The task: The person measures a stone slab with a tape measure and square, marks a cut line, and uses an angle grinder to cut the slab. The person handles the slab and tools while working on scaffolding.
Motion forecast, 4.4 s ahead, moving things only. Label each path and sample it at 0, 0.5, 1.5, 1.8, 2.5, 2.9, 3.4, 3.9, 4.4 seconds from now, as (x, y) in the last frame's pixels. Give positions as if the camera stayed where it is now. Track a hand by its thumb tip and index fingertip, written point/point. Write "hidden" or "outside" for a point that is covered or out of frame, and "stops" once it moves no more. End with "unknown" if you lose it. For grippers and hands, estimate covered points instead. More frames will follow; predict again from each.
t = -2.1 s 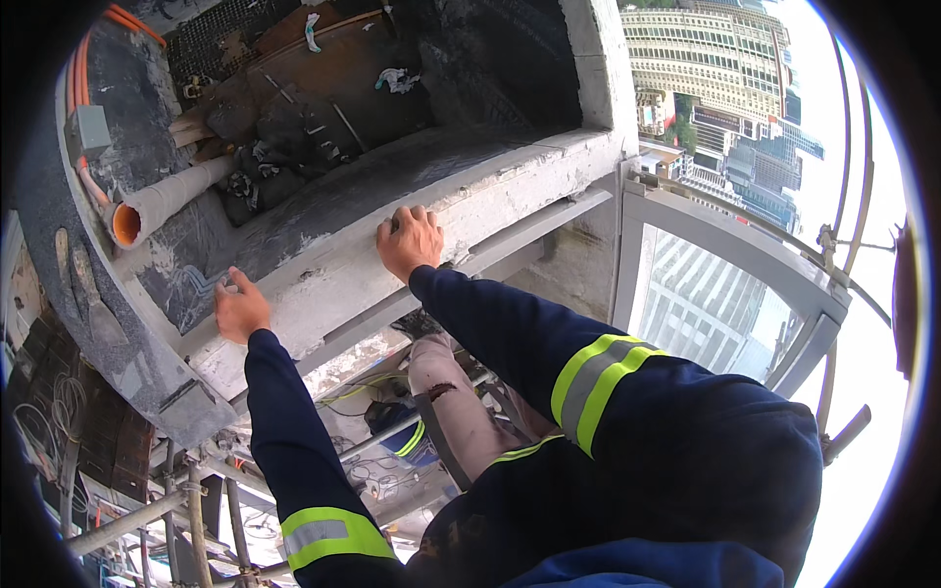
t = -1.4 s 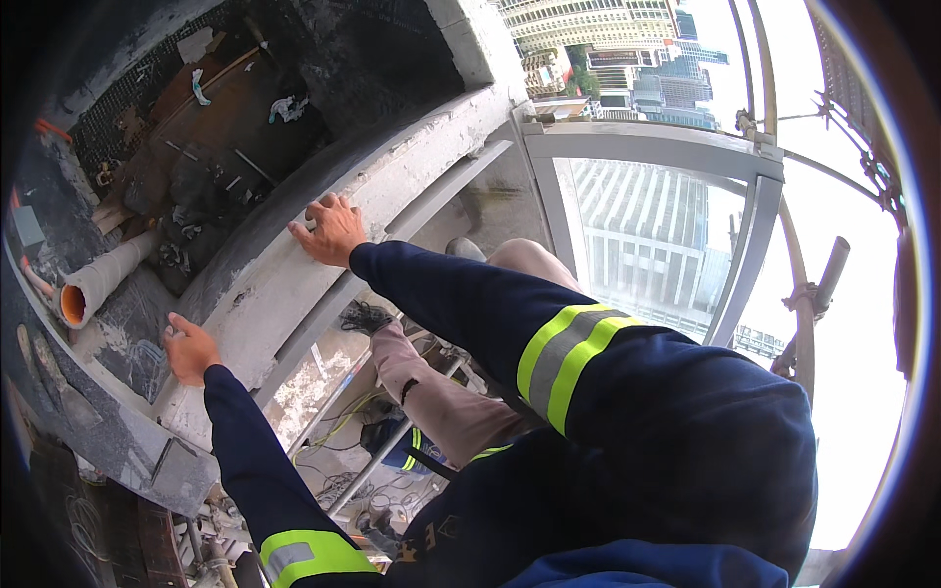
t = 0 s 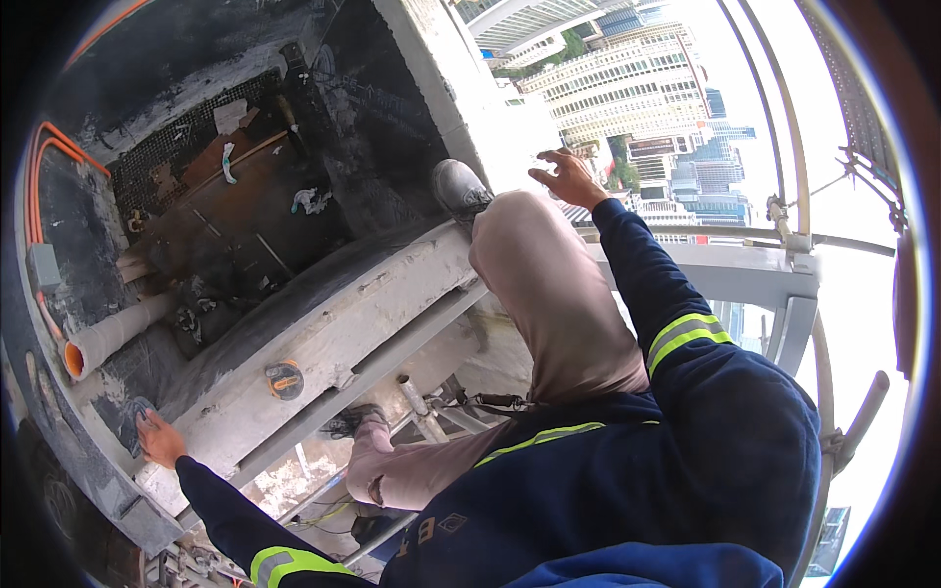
left hand: (146, 408)/(135, 411) (189, 399)/(161, 400) unknown
right hand: (530, 175)/(540, 159) (474, 137)/(484, 123) (441, 111)/(456, 90) (440, 115)/(454, 92) (437, 95)/(449, 74) (420, 82)/(427, 59) stops

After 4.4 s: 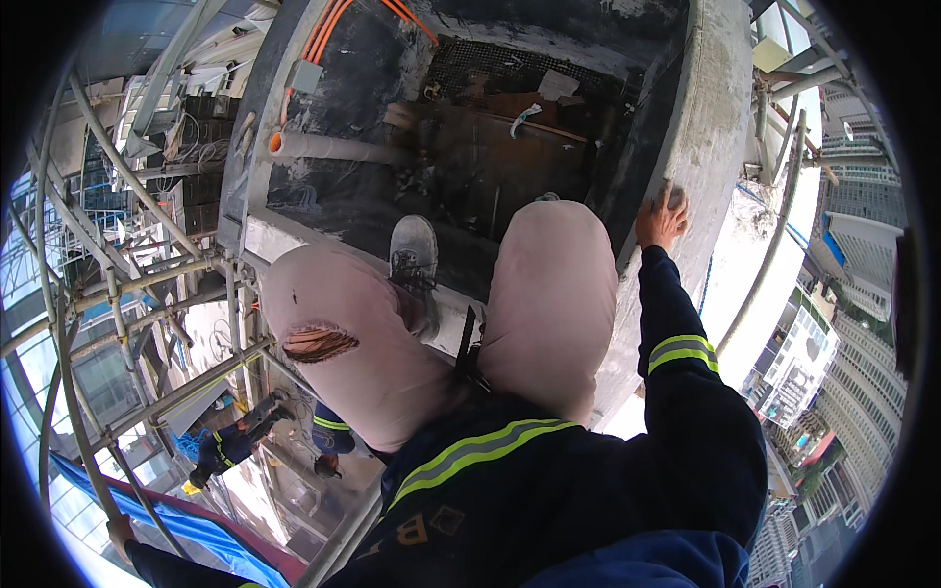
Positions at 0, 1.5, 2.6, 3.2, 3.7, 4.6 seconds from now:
left hand: (123, 521)/(117, 524) (166, 429)/(158, 438) (347, 257)/(339, 249) (330, 261)/(312, 267) (336, 267)/(314, 272) (335, 280)/(315, 283)
right hand: (645, 200)/(667, 180) (649, 173)/(681, 165) (657, 184)/(688, 173) (653, 181)/(687, 169) unknown

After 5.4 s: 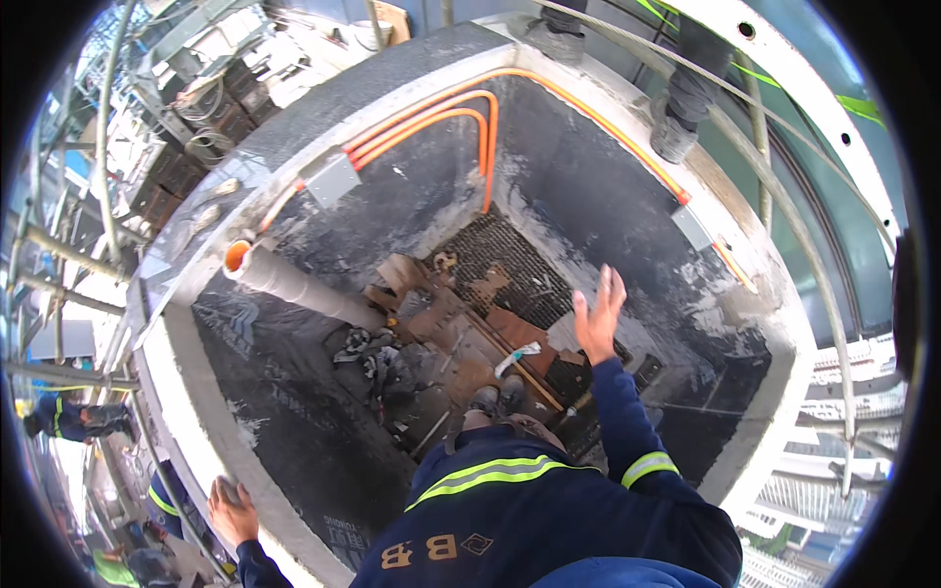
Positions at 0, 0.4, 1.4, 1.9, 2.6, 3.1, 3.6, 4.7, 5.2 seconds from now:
yellow and grey tape measure: (228, 491) (228, 491) (231, 534) (468, 364) (508, 376) (504, 360) (515, 348) (524, 342) (382, 322)
left hand: (238, 491)/(216, 480) (233, 487)/(215, 485) (233, 527)/(216, 533) (453, 340)/(469, 333) (494, 352)/(496, 346) (485, 352)/(479, 342) (506, 362)/(492, 351) (480, 379)/(472, 375) (308, 341)/(305, 339)
right hand: (580, 297)/(608, 270) (436, 362)/(424, 324) (456, 375)/(448, 354) (452, 373)/(444, 323) (496, 358)/(488, 321) (490, 341)/(476, 331) (508, 329)/(490, 317) (520, 322)/(508, 319) (362, 309)/(361, 300)

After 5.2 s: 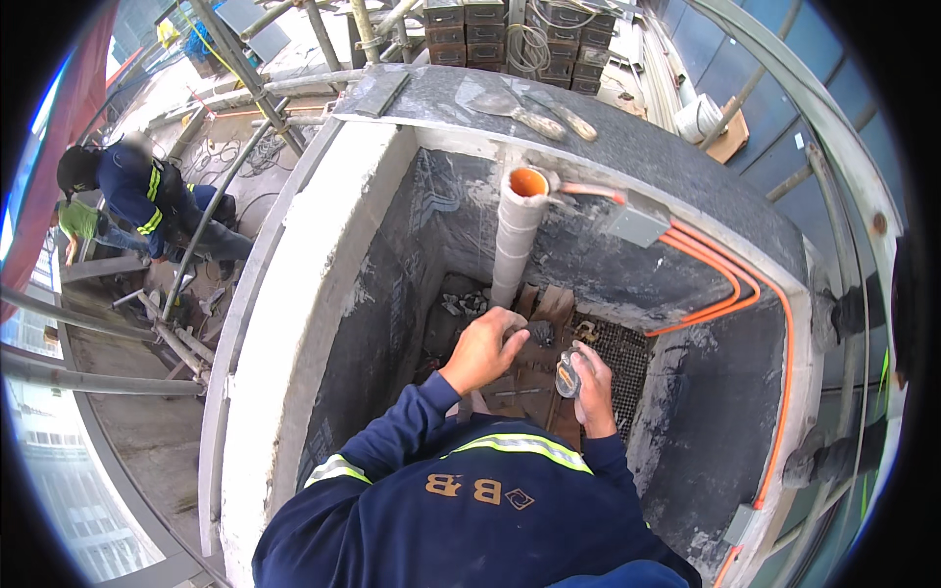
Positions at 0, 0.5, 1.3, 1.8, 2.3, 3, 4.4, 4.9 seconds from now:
yellow and grey tape measure: (568, 378) (502, 269) (584, 267) (587, 249) (520, 176) (591, 212) (531, 93) (500, 122)
small rectangular grey stone tile: (375, 93) (375, 93) (375, 93) (375, 93) (375, 93) (390, 89) (330, 186) (330, 186)
left hand: (524, 335)/(520, 327) (491, 255)/(491, 251) (584, 258)/(584, 239) (600, 226)/(577, 223) (474, 79)/(449, 82) (393, 108)/(372, 99) (374, 71)/(374, 76) (341, 109)/(344, 118)
right hand: (572, 357)/(571, 342) (484, 273)/(506, 232) (597, 247)/(568, 245) (574, 269)/(578, 229) (530, 212)/(520, 209) (591, 185)/(582, 197) (510, 78)/(525, 87) (500, 119)/(514, 131)

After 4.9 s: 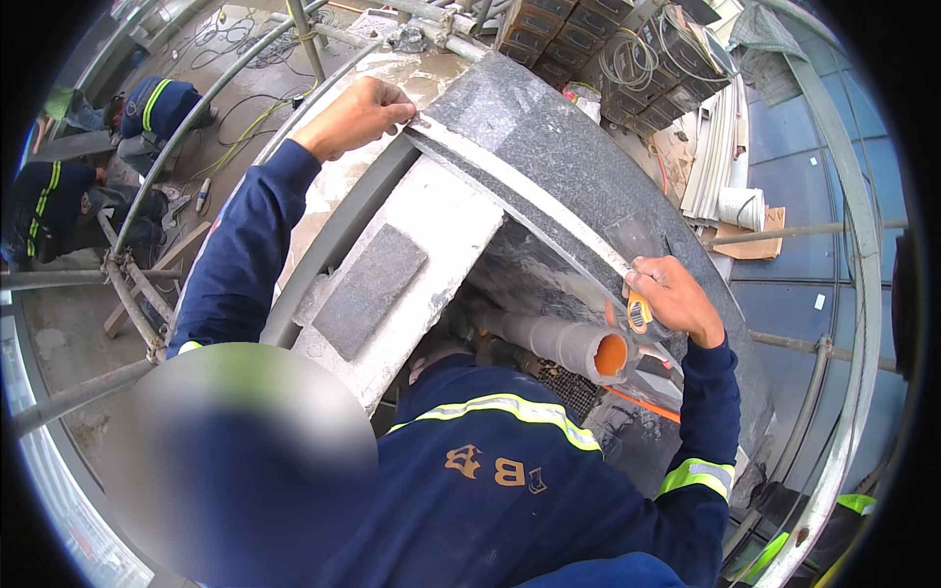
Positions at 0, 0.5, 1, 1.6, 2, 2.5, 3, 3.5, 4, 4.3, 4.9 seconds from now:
yellow and grey tape measure: (638, 309) (627, 308) (627, 302) (619, 314) (641, 308) (611, 338) (610, 344) (616, 360) (617, 361) (617, 362) (617, 354)
long pointed grey strip: hidden hidden hidden (261, 269) (261, 269) (253, 251) (253, 211) (452, 282) (481, 293) (484, 311) (494, 327)
left hand: (410, 110)/(407, 119) (422, 112)/(416, 115) (424, 110)/(420, 109) (455, 137)/(433, 121) (264, 228)/(246, 234) (262, 269)/(252, 280) (257, 229)/(255, 232) (477, 237)/(486, 225) (494, 243)/(502, 235) (502, 252)/(507, 242) (522, 258)/(530, 248)
right hand: (632, 278)/(634, 296) (628, 273)/(632, 291) (631, 264)/(639, 284) (644, 257)/(656, 276) (638, 274)/(653, 294) (622, 298)/(631, 297) (616, 309)/(624, 309) (612, 296)/(619, 292) stops

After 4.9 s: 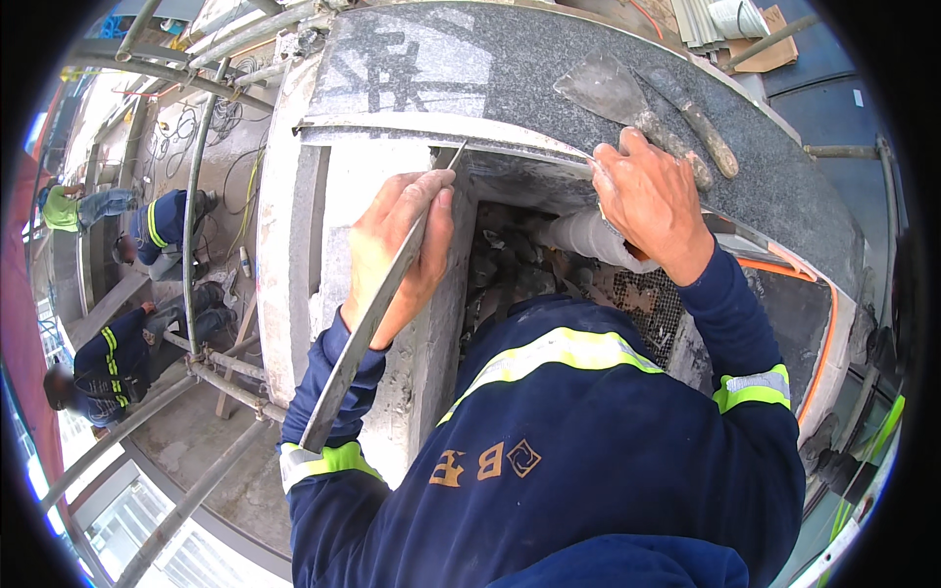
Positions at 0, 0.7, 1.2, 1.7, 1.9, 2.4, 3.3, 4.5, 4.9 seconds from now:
yellow and grey tape measure: (629, 238) (628, 242) (630, 246) (611, 216) (618, 193) (662, 150) (664, 122) stops
long pointed grey strip: (379, 301) (398, 294) (356, 255) (357, 341) (325, 319) (240, 177) outside (637, 144) (650, 153)
left hand: (439, 192)/(446, 176) (445, 192)/(456, 169) (445, 164)/(456, 156) (403, 226)/(407, 197) (370, 219)/(380, 187) (266, 140)/(336, 122) (591, 65)/(516, 48) (401, 41)/(373, 32) (401, 42)/(373, 33)
right hand: (601, 169)/(609, 162) (601, 172)/(610, 167) (602, 172)/(611, 168) (598, 163)/(606, 159) (600, 137)/(608, 133) (605, 115)/(635, 46) (503, 99)/(520, 82) (520, 125)/(512, 135) (492, 132)/(490, 143)

